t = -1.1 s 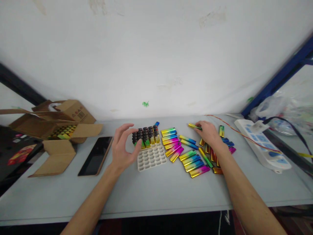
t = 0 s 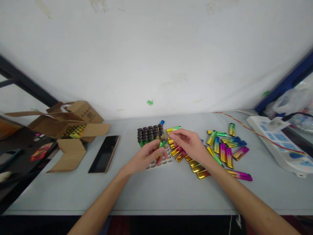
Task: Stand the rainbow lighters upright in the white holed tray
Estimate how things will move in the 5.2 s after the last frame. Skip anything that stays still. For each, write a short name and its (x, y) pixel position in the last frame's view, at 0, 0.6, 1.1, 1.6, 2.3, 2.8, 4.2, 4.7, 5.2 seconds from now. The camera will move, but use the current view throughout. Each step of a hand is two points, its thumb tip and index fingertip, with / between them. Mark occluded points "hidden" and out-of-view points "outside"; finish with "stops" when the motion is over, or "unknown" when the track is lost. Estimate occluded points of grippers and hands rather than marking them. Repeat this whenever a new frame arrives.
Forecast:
green-gold lighter: (161, 147) (152, 145) (151, 146) (151, 145) (153, 139) (154, 141) (156, 138) stops
green-gold lighter: (174, 129) (174, 129) (174, 129) (174, 129) (174, 129) (174, 129) (174, 129) (174, 124) (171, 144)
left hand: (167, 149)/(163, 154) (154, 136)/(150, 153) (155, 139)/(150, 154) (152, 135)/(157, 141) (155, 141)/(155, 136) (157, 139)/(157, 136) (156, 142)/(150, 128) (145, 141)/(145, 136) (165, 149)/(162, 154)
right hand: (171, 137)/(169, 137) (175, 133)/(173, 131) (174, 135)/(172, 132) (176, 133)/(173, 132) (174, 137)/(171, 137) (175, 137)/(171, 136) (179, 127)/(176, 127) (178, 126)/(180, 125) (175, 136)/(172, 136)

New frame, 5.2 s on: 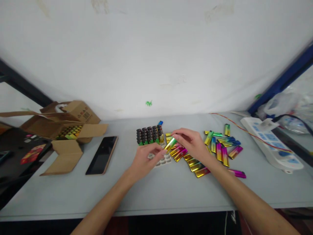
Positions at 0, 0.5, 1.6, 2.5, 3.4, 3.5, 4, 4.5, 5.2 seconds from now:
green-gold lighter: (170, 144) (166, 145) (153, 147) (151, 148) (158, 141) (157, 140) (159, 141) (158, 140) (162, 140)
left hand: (165, 150)/(162, 154) (168, 152)/(166, 154) (155, 141)/(150, 154) (155, 140)/(150, 153) (157, 145)/(157, 140) (159, 145)/(160, 140) (163, 142)/(163, 140) (163, 142)/(161, 139) (161, 143)/(165, 133)
right hand: (174, 136)/(171, 137) (175, 135)/(171, 137) (180, 133)/(179, 138) (178, 135)/(178, 140) (166, 166)/(168, 158) (165, 165)/(169, 159) (169, 151)/(173, 150) (174, 143)/(176, 146) (193, 123)/(191, 124)

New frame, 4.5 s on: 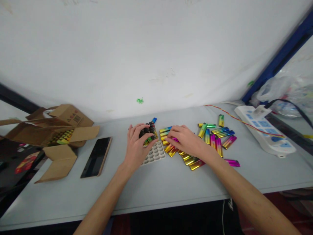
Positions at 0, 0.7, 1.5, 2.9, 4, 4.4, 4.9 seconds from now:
green-gold lighter: hidden hidden (209, 143) (150, 144) (144, 144) (129, 143) (135, 148)
left hand: (156, 139)/(154, 136) (154, 140)/(156, 130) (143, 140)/(138, 125) (155, 148)/(152, 145) (144, 137)/(148, 142) (129, 139)/(130, 136) (138, 148)/(136, 144)
right hand: (166, 139)/(169, 141) (184, 117)/(183, 118) (203, 143)/(199, 141) (173, 124)/(174, 128) (163, 141)/(166, 145) (158, 164)/(156, 155) (159, 163)/(156, 157)

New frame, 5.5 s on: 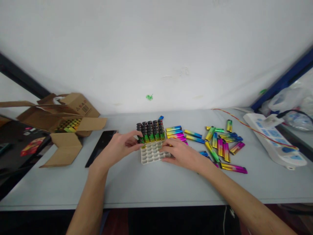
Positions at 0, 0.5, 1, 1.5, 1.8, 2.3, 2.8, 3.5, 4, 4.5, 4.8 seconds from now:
green-gold lighter: (216, 129) (216, 129) (216, 129) (217, 126) (200, 121) (154, 147) (152, 145) (150, 145) (141, 137) (145, 140) (145, 142)
left hand: (144, 145)/(143, 138) (148, 146)/(142, 119) (149, 144)/(145, 122) (121, 135)/(127, 128) (147, 141)/(147, 152) (154, 135)/(158, 145) (156, 137)/(152, 151) (153, 136)/(156, 142) (142, 137)/(142, 132) (147, 141)/(148, 137) (147, 143)/(147, 139)
right hand: (163, 160)/(161, 154) (161, 157)/(161, 149) (219, 119)/(212, 116) (218, 126)/(218, 126) (202, 124)/(201, 119) (158, 146)/(156, 137) (174, 128)/(171, 126) (172, 131)/(169, 131) (172, 135)/(168, 136) (173, 134)/(169, 136) (174, 133)/(170, 134)

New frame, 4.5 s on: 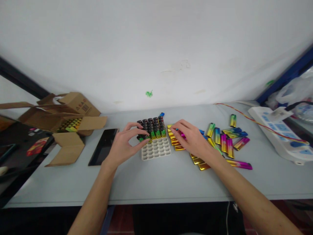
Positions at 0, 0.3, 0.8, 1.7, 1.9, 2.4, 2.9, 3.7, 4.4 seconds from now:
green-gold lighter: (210, 130) (210, 130) (210, 130) (210, 130) (210, 130) (210, 133) (179, 134) (151, 135) (150, 142)
left hand: (148, 139)/(148, 135) (148, 140)/(148, 136) (147, 142)/(148, 136) (149, 139)/(151, 126) (142, 136)/(141, 127) (146, 145)/(146, 149) (165, 147)/(166, 144) (155, 135)/(156, 140) (154, 133)/(150, 147)
right hand: (174, 131)/(170, 133) (175, 130)/(171, 131) (205, 114)/(205, 112) (217, 121)/(220, 121) (205, 124)/(208, 120) (205, 125)/(207, 120) (181, 122)/(180, 121) (174, 129)/(171, 130) (172, 133)/(168, 134)

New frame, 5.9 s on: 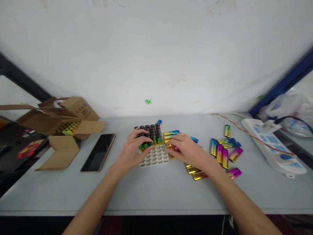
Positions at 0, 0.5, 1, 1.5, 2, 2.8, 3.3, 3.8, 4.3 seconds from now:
green-gold lighter: (211, 161) (211, 161) (211, 161) (208, 157) (167, 147) (152, 149) (147, 149) stops
left hand: (152, 146)/(152, 143) (151, 144)/(152, 141) (152, 144)/(153, 140) (139, 142)/(144, 138) (159, 148)/(166, 149) (159, 155)/(155, 154) (150, 139)/(146, 156) (153, 141)/(148, 156) (153, 139)/(149, 157)
right hand: (166, 150)/(168, 149) (208, 120)/(207, 122) (237, 135)/(235, 134) (210, 161)/(214, 161) (171, 146)/(172, 144) (171, 136)/(171, 136) (170, 138)/(170, 140) stops

